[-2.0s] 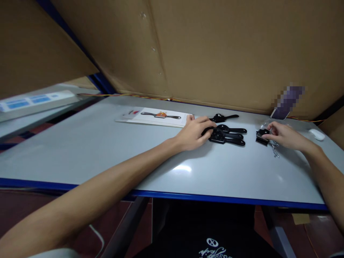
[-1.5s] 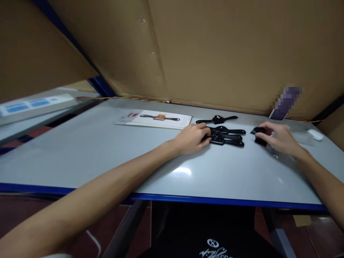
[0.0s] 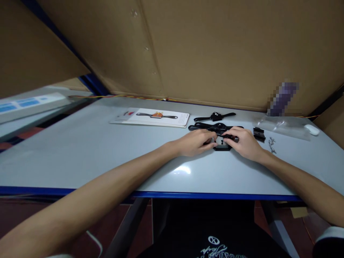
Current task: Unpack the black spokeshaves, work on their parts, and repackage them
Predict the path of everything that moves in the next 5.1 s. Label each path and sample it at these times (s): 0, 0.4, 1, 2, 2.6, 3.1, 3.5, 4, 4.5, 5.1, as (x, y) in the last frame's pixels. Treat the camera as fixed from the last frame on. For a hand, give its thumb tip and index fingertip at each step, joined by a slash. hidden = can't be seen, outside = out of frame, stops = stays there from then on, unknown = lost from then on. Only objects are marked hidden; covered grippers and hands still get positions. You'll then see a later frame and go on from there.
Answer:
black cap plate: (231, 137) (230, 138) (231, 134) (224, 143) (223, 144) (223, 145) (222, 145) (223, 136) (224, 136) (221, 143)
left hand: (215, 144)/(212, 145) (216, 144)/(220, 137) (215, 144)/(219, 138) (217, 146)/(219, 137) (216, 146)/(220, 138) (217, 143)/(220, 142) stops

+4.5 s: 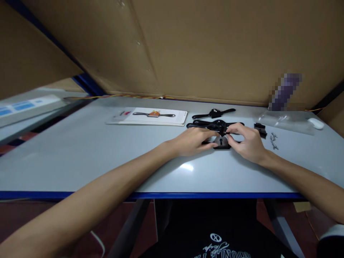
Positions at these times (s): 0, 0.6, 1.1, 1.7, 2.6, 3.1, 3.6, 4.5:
black cap plate: (223, 133) (221, 141) (222, 142) stops
right hand: (228, 135)/(224, 133) (224, 139)/(217, 140) (224, 138)/(220, 139) (227, 135)/(223, 134) (275, 137)/(274, 139) (282, 140)/(277, 141) (277, 132)/(281, 132) (277, 131)/(275, 130)

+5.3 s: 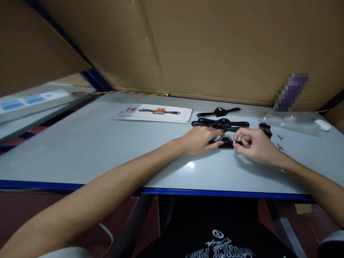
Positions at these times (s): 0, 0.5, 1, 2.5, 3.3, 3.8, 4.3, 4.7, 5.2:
small silver screw: (234, 143) (233, 133) (233, 134) (226, 138) stops
right hand: (234, 145)/(235, 145) (234, 135)/(237, 135) (234, 133)/(232, 137) (230, 139)/(222, 138) (228, 140)/(221, 141) (229, 137)/(223, 138) (227, 138)/(224, 141) stops

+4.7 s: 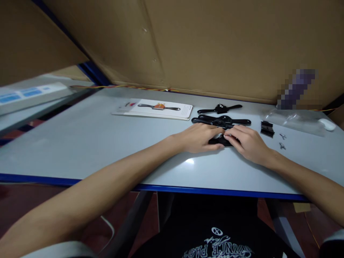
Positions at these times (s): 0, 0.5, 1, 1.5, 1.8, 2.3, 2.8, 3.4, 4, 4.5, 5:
left hand: (222, 145)/(219, 139) (222, 145)/(219, 137) (219, 134)/(218, 138) (219, 132)/(218, 138) (222, 136)/(218, 137) (219, 145)/(212, 141) (219, 145)/(213, 141) (219, 145)/(212, 141) (220, 143)/(214, 140) (221, 144)/(220, 136) (220, 145)/(216, 138)
right hand: (227, 136)/(224, 139) (228, 136)/(223, 139) (229, 136)/(224, 139) (229, 136)/(224, 139) (229, 136)/(220, 135) (229, 137)/(221, 136) (227, 137)/(231, 142) (234, 137)/(229, 138) (235, 137)/(227, 135) (233, 140)/(222, 136) (233, 143)/(225, 141)

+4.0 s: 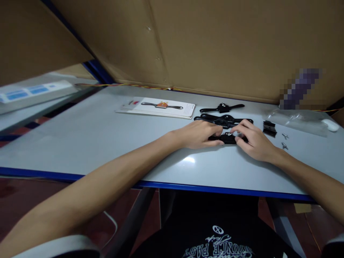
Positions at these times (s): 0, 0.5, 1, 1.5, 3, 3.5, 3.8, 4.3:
left hand: (222, 142)/(216, 139) (223, 143)/(222, 135) (222, 144)/(218, 137) (222, 144)/(220, 137) (223, 141)/(220, 136) (223, 140)/(223, 135) stops
right hand: (237, 136)/(229, 134) (235, 140)/(224, 135) (235, 143)/(227, 140) (233, 143)/(228, 135) (234, 145)/(229, 137) (237, 142)/(229, 136) stops

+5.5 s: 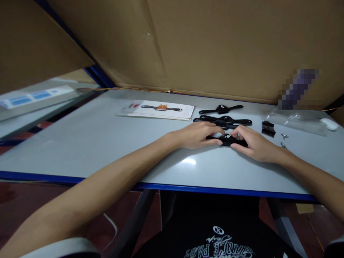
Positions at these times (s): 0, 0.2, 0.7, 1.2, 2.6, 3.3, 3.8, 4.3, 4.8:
right hand: (232, 145)/(231, 140) (232, 145)/(232, 142) (231, 146)/(233, 142) (231, 145)/(234, 145) (230, 137)/(230, 142) (232, 138)/(231, 144) (229, 139)/(225, 137) (230, 137)/(229, 139) (236, 135)/(229, 136)

